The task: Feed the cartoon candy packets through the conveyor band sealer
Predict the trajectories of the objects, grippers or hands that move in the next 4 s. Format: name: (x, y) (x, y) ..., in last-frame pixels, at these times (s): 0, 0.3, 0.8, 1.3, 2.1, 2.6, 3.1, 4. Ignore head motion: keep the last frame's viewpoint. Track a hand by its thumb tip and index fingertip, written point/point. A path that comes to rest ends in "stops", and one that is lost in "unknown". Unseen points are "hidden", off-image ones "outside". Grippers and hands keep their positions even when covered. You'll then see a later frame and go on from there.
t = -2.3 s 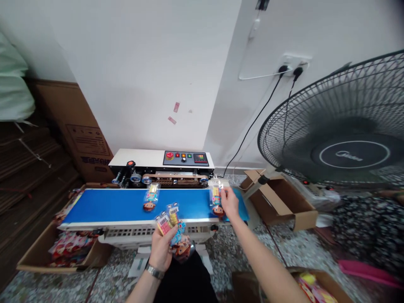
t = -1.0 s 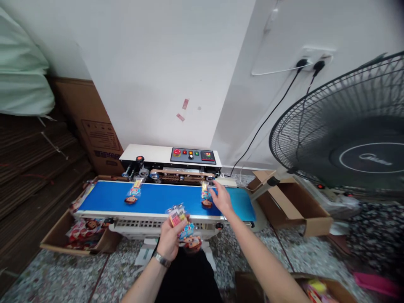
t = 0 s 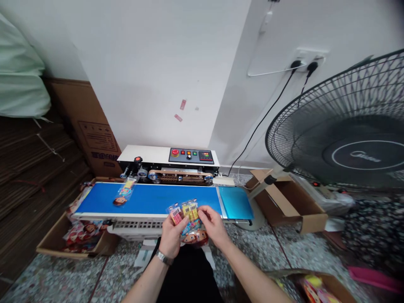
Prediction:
small bunch of cartoon candy packets: (188, 223) (185, 223) (180, 224) (183, 226) (183, 228) (179, 220) (180, 225) (192, 220)
cartoon candy packet: hidden hidden (215, 200) (205, 191) (142, 191) (142, 191) hidden hidden
cartoon candy packet: hidden hidden hidden hidden hidden (192, 222) (175, 210) (147, 191)
left hand: (189, 217)/(186, 210) (190, 217)/(187, 211) (183, 217)/(179, 213) (185, 219)/(184, 214) (186, 221)/(185, 215) (187, 218)/(184, 212) (184, 219)/(183, 217) (184, 210)/(187, 206)
right hand: (199, 212)/(196, 212) (197, 212)/(196, 209) (220, 194)/(218, 195) (207, 189)/(204, 184) (189, 216)/(184, 207) (196, 213)/(195, 213) unknown

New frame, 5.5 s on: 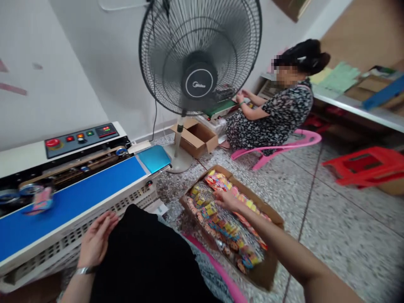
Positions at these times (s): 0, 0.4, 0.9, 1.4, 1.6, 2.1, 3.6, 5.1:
large bunch of cartoon candy packets: hidden hidden hidden (196, 195) (197, 195) (197, 194) (106, 223) (89, 221)
left hand: (110, 217)/(110, 213) (112, 217)/(111, 213) (110, 219)/(110, 213) (110, 219)/(109, 214) (110, 219)/(109, 214) (115, 217)/(114, 212) (106, 217)/(107, 203) (92, 216)/(88, 208)

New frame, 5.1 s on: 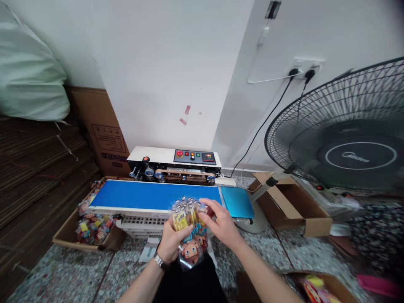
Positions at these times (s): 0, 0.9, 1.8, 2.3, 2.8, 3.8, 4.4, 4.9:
large bunch of cartoon candy packets: (189, 230) (187, 224) (185, 225) (188, 226) (182, 228) (185, 227) (184, 228) (181, 224)
cartoon candy packet: hidden (208, 214) (195, 188) (195, 188) (195, 188) hidden hidden hidden
cartoon candy packet: hidden hidden hidden hidden hidden hidden (196, 215) (201, 206)
left hand: (193, 227)/(190, 216) (191, 221)/(187, 212) (189, 222)/(185, 214) (191, 223)/(185, 213) (186, 226)/(181, 214) (188, 224)/(181, 213) (187, 224)/(181, 214) (185, 220)/(180, 212)
right hand: (202, 214)/(199, 204) (213, 207)/(211, 208) (198, 201)/(196, 199) (203, 201)/(200, 203) (194, 210)/(190, 201) (199, 205)/(196, 205) (198, 204)/(197, 205) (208, 201)/(206, 199)

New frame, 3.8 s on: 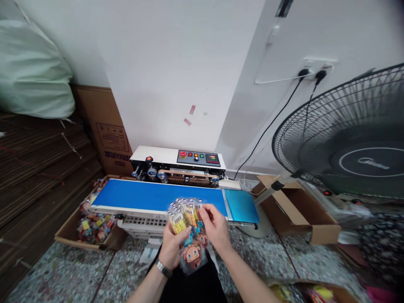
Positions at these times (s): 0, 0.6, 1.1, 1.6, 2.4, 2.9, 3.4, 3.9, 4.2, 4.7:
cartoon candy packet: hidden (200, 219) (205, 209) (223, 194) (169, 190) (169, 190) hidden hidden hidden hidden
cartoon candy packet: hidden hidden hidden hidden hidden (214, 207) (216, 193) (182, 189) stops
right hand: (203, 209)/(199, 208) (203, 208)/(200, 209) (212, 205)/(210, 202) (228, 188)/(225, 189) (202, 207)/(199, 205) (223, 198)/(219, 197) (222, 187)/(220, 185) (194, 214)/(189, 202) (194, 213)/(192, 205) (224, 193)/(221, 194)

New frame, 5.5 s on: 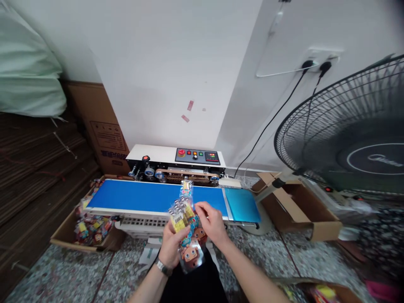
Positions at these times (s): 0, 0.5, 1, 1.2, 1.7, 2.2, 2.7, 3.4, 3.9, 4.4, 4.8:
cartoon candy packet: hidden hidden (228, 198) (226, 195) (189, 189) (189, 189) (189, 189) hidden hidden hidden hidden
cartoon candy packet: hidden hidden hidden hidden hidden (202, 207) (229, 197) (183, 189) (183, 189) (183, 189) hidden
cartoon candy packet: hidden hidden hidden hidden hidden hidden hidden (214, 205) (214, 193) (176, 193) (176, 193)
left hand: (190, 227)/(186, 216) (190, 225)/(186, 215) (186, 224)/(183, 216) (187, 226)/(184, 217) (190, 223)/(185, 213) (197, 222)/(191, 211) (190, 225)/(183, 216) (193, 222)/(186, 213) (193, 225)/(188, 215) (197, 229)/(191, 215) (193, 227)/(189, 220)
right hand: (197, 209)/(194, 209) (201, 207)/(196, 205) (233, 189)/(230, 189) (231, 185)/(228, 186) (199, 207)/(197, 209) (212, 199)/(209, 199) (234, 187)/(232, 188) (220, 196)/(218, 197) (220, 186)/(219, 182) (195, 215)/(192, 204) (223, 194)/(223, 193)

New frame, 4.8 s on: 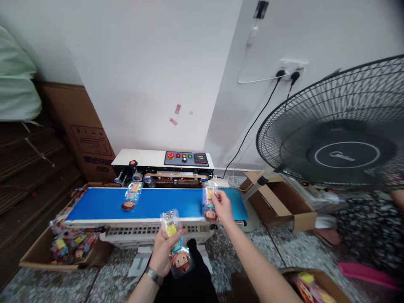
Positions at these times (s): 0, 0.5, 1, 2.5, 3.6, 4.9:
large bunch of cartoon candy packets: (176, 242) (177, 240) (177, 236) (180, 233) (179, 236) (185, 231)
cartoon candy packet: (210, 203) (200, 196) (161, 196) hidden hidden hidden
cartoon candy packet: hidden hidden (211, 208) (114, 197) hidden hidden
cartoon candy packet: hidden hidden hidden (187, 227) (216, 196) (121, 199)
left hand: (183, 230)/(179, 224) (175, 223)/(177, 221) (176, 219)/(177, 218) (183, 225)/(180, 217) (177, 223)/(180, 221) (183, 221)/(184, 220)
right hand: (212, 195)/(212, 194) (203, 191)/(203, 186) (213, 196)/(211, 196) (189, 220)/(189, 207) (215, 187)/(217, 189) (185, 228)/(183, 224)

